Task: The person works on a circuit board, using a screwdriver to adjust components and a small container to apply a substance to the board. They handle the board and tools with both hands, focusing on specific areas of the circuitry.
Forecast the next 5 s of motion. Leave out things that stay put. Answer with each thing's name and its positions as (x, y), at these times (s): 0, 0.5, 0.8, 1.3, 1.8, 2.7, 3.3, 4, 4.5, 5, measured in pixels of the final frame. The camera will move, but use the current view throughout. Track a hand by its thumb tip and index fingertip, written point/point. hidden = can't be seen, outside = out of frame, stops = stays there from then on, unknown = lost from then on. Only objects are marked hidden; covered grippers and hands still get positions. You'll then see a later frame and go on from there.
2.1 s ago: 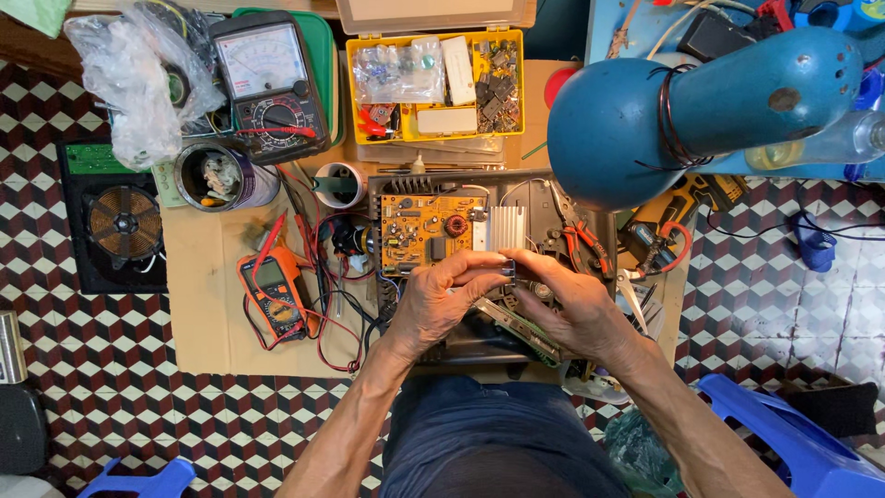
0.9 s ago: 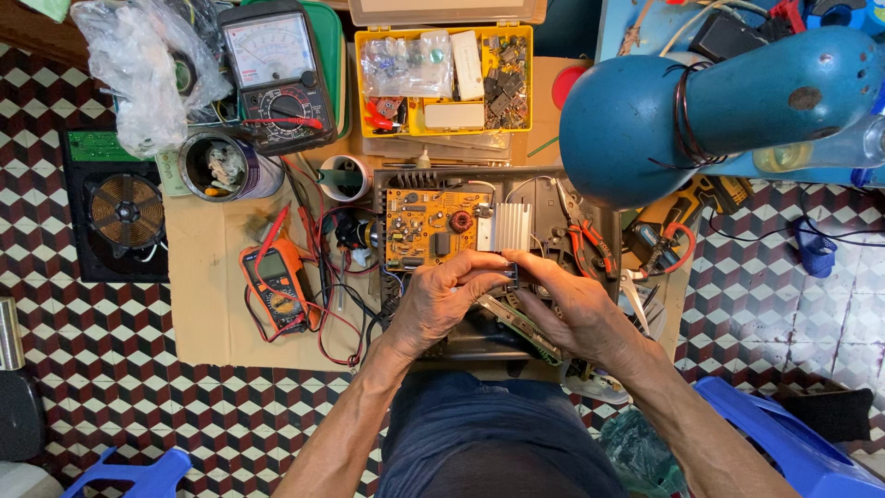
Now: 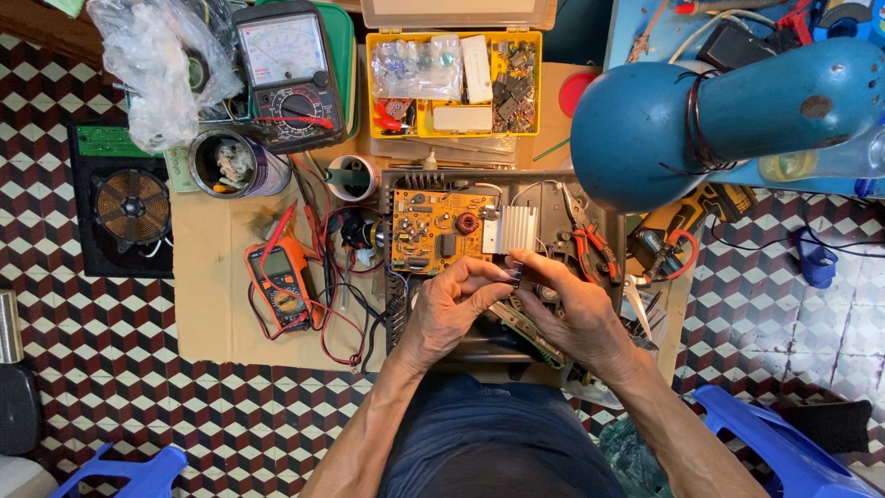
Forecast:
small black component with metal legs: (516, 273) (515, 273) (514, 272) (515, 277) (512, 272) (494, 281) (498, 294) (502, 297) (498, 295) (481, 259)
left hand: (502, 294)/(501, 280) (503, 293)/(503, 284) (502, 291)/(502, 283) (501, 293)/(498, 275) (505, 295)/(494, 270) (471, 284)/(480, 271) (484, 292)/(487, 278) (489, 293)/(493, 279) (485, 291)/(489, 278) (393, 290)/(388, 267)
right hand: (516, 298)/(518, 255) (516, 301)/(518, 257) (515, 302)/(517, 258) (514, 299)/(520, 257) (512, 294)/(519, 253) (502, 304)/(497, 266) (507, 316)/(499, 279) (512, 322)/(504, 285) (507, 318)/(503, 280) (487, 275)/(483, 244)

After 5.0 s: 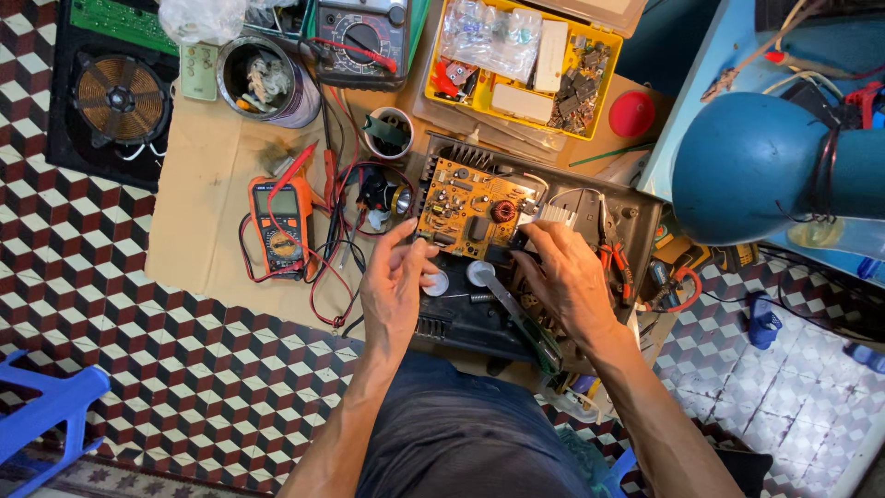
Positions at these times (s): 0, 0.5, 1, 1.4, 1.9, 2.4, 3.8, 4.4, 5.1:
orange circuit board with heatsink: (485, 212) (485, 212) (485, 212) (485, 212) (485, 212) (489, 215) (503, 210) (506, 210) (510, 208)
left hand: (421, 249)/(417, 225) (447, 280)/(449, 270) (458, 267)/(455, 251) (455, 263)/(463, 253) (456, 262)/(461, 251) (449, 253)/(464, 253) (485, 251)/(483, 240) (489, 252)/(486, 240) (495, 253)/(495, 243)
right hand: (519, 257)/(528, 224) (519, 252)/(522, 224) (520, 253)/(521, 227) (519, 255)/(521, 225) (526, 261)/(513, 237) (523, 258)/(517, 235) (530, 256)/(533, 231) stops

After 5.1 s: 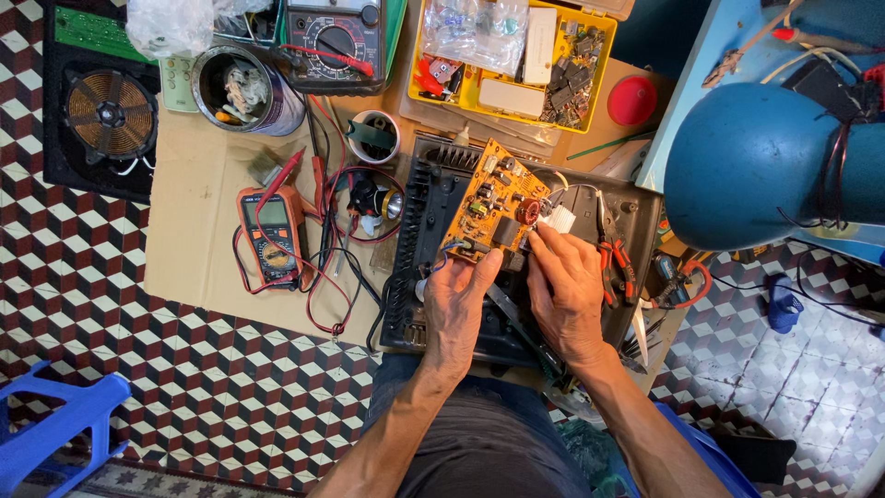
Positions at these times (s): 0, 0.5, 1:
left hand: (492, 258)/(493, 246) (491, 259)/(493, 249) (496, 261)/(503, 260)

